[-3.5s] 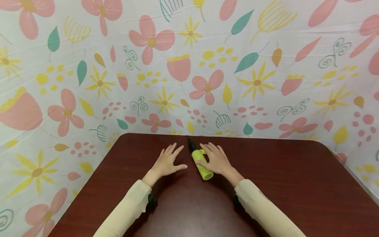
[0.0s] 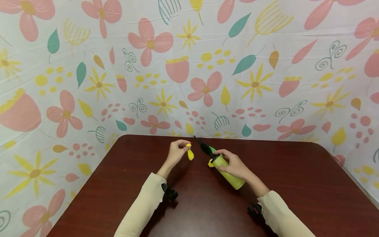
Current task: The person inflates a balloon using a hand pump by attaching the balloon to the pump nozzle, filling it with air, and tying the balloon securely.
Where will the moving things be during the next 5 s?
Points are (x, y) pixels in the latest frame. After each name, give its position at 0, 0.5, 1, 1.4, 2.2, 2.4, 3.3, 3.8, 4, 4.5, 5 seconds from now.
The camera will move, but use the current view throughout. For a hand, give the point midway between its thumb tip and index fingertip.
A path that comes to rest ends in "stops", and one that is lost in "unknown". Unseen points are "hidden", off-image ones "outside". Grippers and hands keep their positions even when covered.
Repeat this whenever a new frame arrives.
yellow-green hand pump with black nozzle: (224, 168) (225, 171) (226, 173) (226, 172) (227, 171) (226, 171) (222, 170) (219, 170) (217, 171) (214, 171) (206, 172)
yellow balloon: (190, 153) (186, 156) (185, 156) (183, 157) (186, 158) (186, 152) (189, 140) (183, 135) (184, 132) (182, 136) (178, 133)
left hand: (197, 145) (195, 146) (196, 145) (196, 146) (201, 152) (201, 151) (198, 143) (196, 137) (197, 136) (194, 136) (191, 134)
right hand: (222, 160) (223, 167) (223, 167) (223, 167) (224, 167) (223, 166) (219, 162) (216, 162) (215, 163) (212, 162) (205, 162)

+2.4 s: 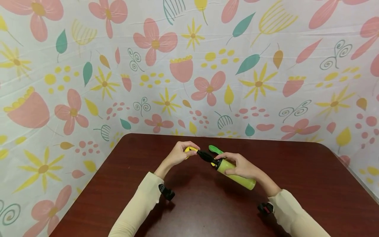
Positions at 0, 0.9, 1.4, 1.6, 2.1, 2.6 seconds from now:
yellow-green hand pump with black nozzle: (229, 170) (225, 168) (222, 168) (220, 169) (217, 170) (209, 171)
yellow balloon: (189, 151) (192, 138) (186, 133) (187, 130) (185, 135) (182, 131)
left hand: (205, 150) (202, 142) (200, 136) (200, 135) (198, 135) (194, 133)
right hand: (226, 165) (222, 161) (219, 161) (217, 162) (215, 161) (208, 160)

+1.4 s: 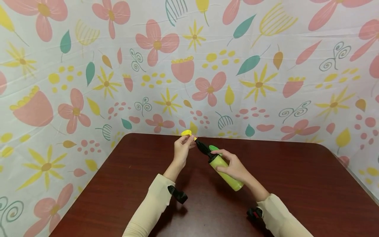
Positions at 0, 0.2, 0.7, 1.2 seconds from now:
yellow-green hand pump with black nozzle: (222, 168) (221, 169) (218, 170) (209, 170)
right hand: (220, 160) (218, 161) (215, 161) (208, 160)

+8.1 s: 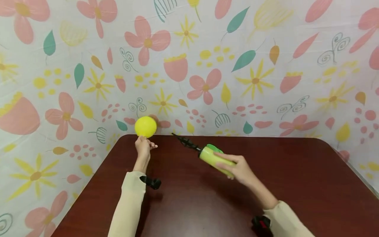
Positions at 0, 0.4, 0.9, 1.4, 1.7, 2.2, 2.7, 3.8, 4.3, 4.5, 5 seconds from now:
yellow-green hand pump with black nozzle: (210, 157) (214, 157) (209, 160) (211, 169) stops
yellow balloon: (146, 127) (158, 124) (167, 125) (181, 127) (186, 128) (197, 124) (199, 124) (215, 137) (212, 138) (213, 154) (221, 161)
left hand: (152, 136) (163, 137) (171, 138) (184, 141) (189, 142) (204, 140) (205, 139) (211, 149) (212, 148) (215, 151) (220, 151)
right hand: (218, 158) (224, 158) (223, 162) (223, 163) (221, 158) (203, 144) (205, 145) (215, 148) (215, 148) (216, 147) (220, 144)

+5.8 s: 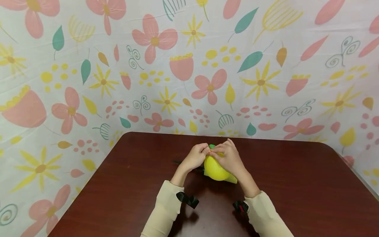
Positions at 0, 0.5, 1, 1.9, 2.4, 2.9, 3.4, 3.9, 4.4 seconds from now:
yellow balloon: (217, 167) (215, 167) (219, 171) (219, 167) (217, 166) (218, 168) (219, 165) (218, 168) (212, 174)
left hand: (216, 152) (215, 151) (219, 152) (220, 151) (220, 150) (220, 150) (224, 149) (228, 151) (226, 157)
right hand: (216, 153) (217, 153) (221, 153) (225, 146) (220, 146) (220, 151) (224, 145) (225, 143) (260, 133)

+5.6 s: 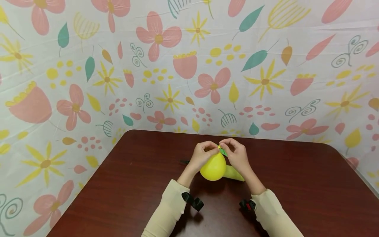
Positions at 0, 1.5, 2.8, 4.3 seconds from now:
yellow-green hand pump with black nozzle: (229, 172) (221, 169) (231, 161) (243, 157)
yellow balloon: (213, 166) (173, 147) (178, 146) (200, 139)
left hand: (225, 149) (178, 136) (179, 136) (232, 161)
right hand: (226, 143) (226, 165) (234, 159) (246, 154)

